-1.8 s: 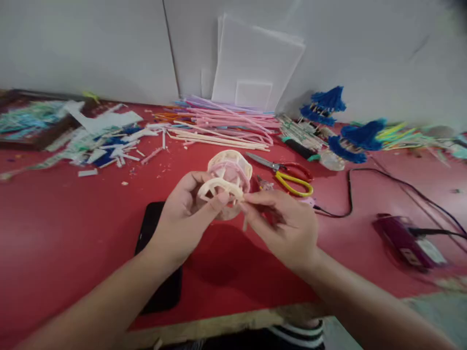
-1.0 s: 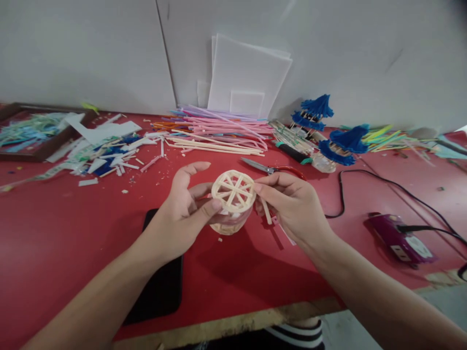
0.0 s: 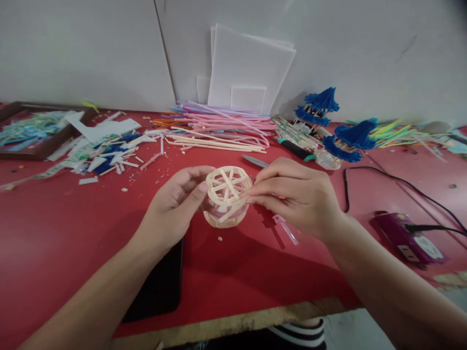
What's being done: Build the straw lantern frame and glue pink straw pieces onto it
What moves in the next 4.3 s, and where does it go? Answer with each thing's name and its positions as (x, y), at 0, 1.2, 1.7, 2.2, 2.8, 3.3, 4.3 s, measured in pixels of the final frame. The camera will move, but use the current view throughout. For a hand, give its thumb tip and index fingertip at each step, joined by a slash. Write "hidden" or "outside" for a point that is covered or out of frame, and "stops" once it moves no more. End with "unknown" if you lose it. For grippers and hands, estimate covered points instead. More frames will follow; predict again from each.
round cream and pink straw lantern frame: (227, 194) (226, 193) (218, 201) (217, 210) (222, 207) (223, 192) (223, 189)
left hand: (213, 180)/(214, 174) (193, 204)/(193, 212) (200, 148)/(201, 150) (241, 188)/(232, 177) (233, 195)/(209, 178) (218, 176)/(208, 164) (230, 174)/(227, 171)
right hand: (250, 196)/(245, 201) (249, 188)/(243, 195) (252, 189)/(237, 201) (252, 199)/(237, 208) (242, 209)/(234, 189) (240, 190)/(225, 173) (239, 183)/(231, 165)

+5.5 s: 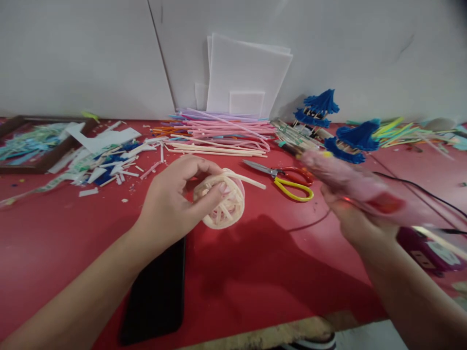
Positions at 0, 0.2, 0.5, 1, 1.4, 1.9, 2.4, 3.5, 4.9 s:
round cream and pink straw lantern frame: (223, 200) (222, 201) (223, 201) (223, 202) (223, 202) (222, 201) (220, 199) (216, 195) (215, 194)
pink hot glue gun: (352, 182) (334, 191) (305, 205) (302, 203) (301, 203) (307, 206) (310, 209) (273, 229) (273, 229)
left hand: (223, 186)/(219, 180) (222, 187)/(219, 179) (223, 188)/(219, 178) (223, 188)/(220, 179) (222, 189)/(221, 181) (221, 187)/(219, 181) (218, 185)/(216, 180) (216, 177)/(212, 172) (213, 176)/(209, 171)

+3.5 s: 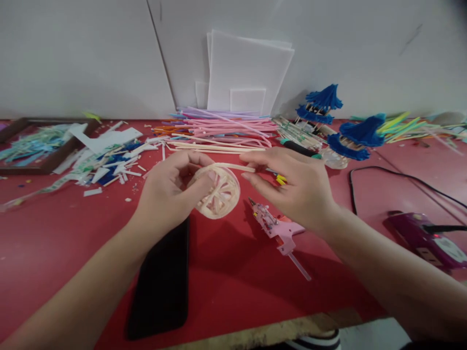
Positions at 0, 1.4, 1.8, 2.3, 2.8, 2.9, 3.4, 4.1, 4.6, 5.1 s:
round cream and pink straw lantern frame: (218, 193) (217, 192) (215, 203) (218, 204) (224, 200) (224, 198) (226, 198) stops
left hand: (218, 175)/(214, 170) (215, 174)/(211, 169) (217, 177)/(213, 171) (231, 205)/(207, 177) (225, 210)/(223, 189) (222, 210)/(228, 196) (228, 209)/(228, 203) (223, 211)/(229, 206) (220, 211)/(227, 206) (223, 208)/(225, 206)
right hand: (251, 174)/(238, 166) (238, 188)/(235, 185) (236, 201)/(240, 198) (238, 215)/(245, 219) (236, 224)/(240, 225) (240, 220)/(238, 220) (256, 216)/(242, 222) (246, 201)/(242, 196) (246, 198)/(241, 196) (244, 205)/(235, 200)

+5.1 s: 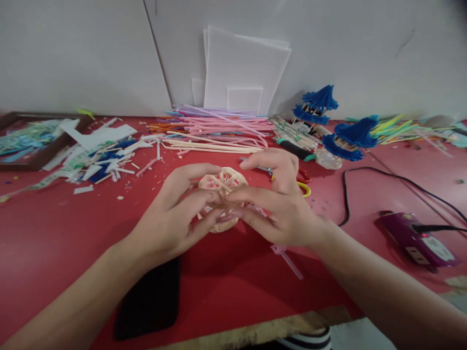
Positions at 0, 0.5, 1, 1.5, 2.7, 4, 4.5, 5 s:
round cream and pink straw lantern frame: (223, 197) (222, 197) (223, 197) (224, 196) (220, 199) (214, 204) (215, 202) (217, 207)
left hand: (216, 208)/(218, 205) (215, 203)/(220, 206) (213, 200)/(220, 201) (221, 210)/(222, 203) (206, 208)/(213, 204) (201, 211)/(210, 210) (209, 220)/(212, 210) (201, 211)/(209, 211)
right hand: (237, 204)/(228, 199) (234, 202)/(228, 201) (234, 201)/(228, 199) (239, 202)/(237, 203) (270, 166)/(278, 179) (231, 210)/(229, 207) (231, 210)/(232, 210) (237, 213)/(230, 211)

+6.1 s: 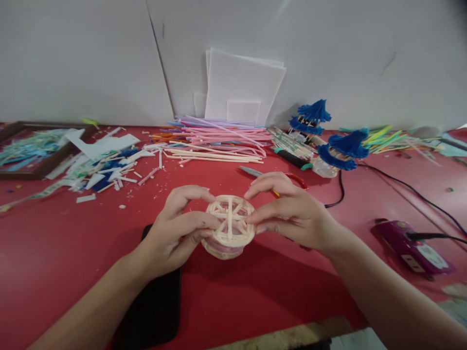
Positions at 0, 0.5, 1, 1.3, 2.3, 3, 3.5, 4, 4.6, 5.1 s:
round cream and pink straw lantern frame: (228, 226) (230, 229) (236, 235) (236, 236) (236, 235) (229, 224) (226, 228) (225, 225) (227, 230) (232, 227)
left hand: (207, 225)/(216, 227) (209, 228)/(221, 231) (210, 237)/(226, 240) (215, 245)/(226, 231) (218, 249)/(222, 226) (218, 243)/(223, 235) (221, 232)/(214, 206) (217, 234)/(206, 216) (226, 235)/(224, 205) (222, 233)/(231, 216)
right hand: (254, 229)/(247, 224) (256, 241)/(248, 205) (231, 204)/(241, 215) (231, 206)/(237, 215) (243, 205)/(238, 212) (254, 240)/(245, 232) (223, 217)/(217, 213) (203, 237)/(217, 226) (226, 194)/(234, 208) (232, 197)/(241, 205)

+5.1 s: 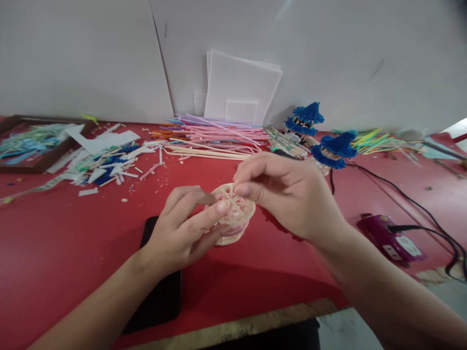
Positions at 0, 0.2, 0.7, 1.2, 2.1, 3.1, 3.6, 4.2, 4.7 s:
left hand: (221, 222)/(231, 201) (220, 222)/(232, 202) (225, 223)/(215, 189) (227, 226)/(216, 195) (224, 224)/(214, 191) (223, 225)/(217, 200) (223, 225)/(218, 204) (225, 225)/(221, 207) (223, 224)/(219, 209)
right hand: (232, 185)/(240, 193) (218, 215)/(217, 223) (225, 201)/(220, 207) (221, 212)/(222, 222) (245, 171)/(265, 198) (233, 191)/(234, 203) (229, 176)/(234, 185) (241, 176)/(245, 184) (239, 182)/(233, 189)

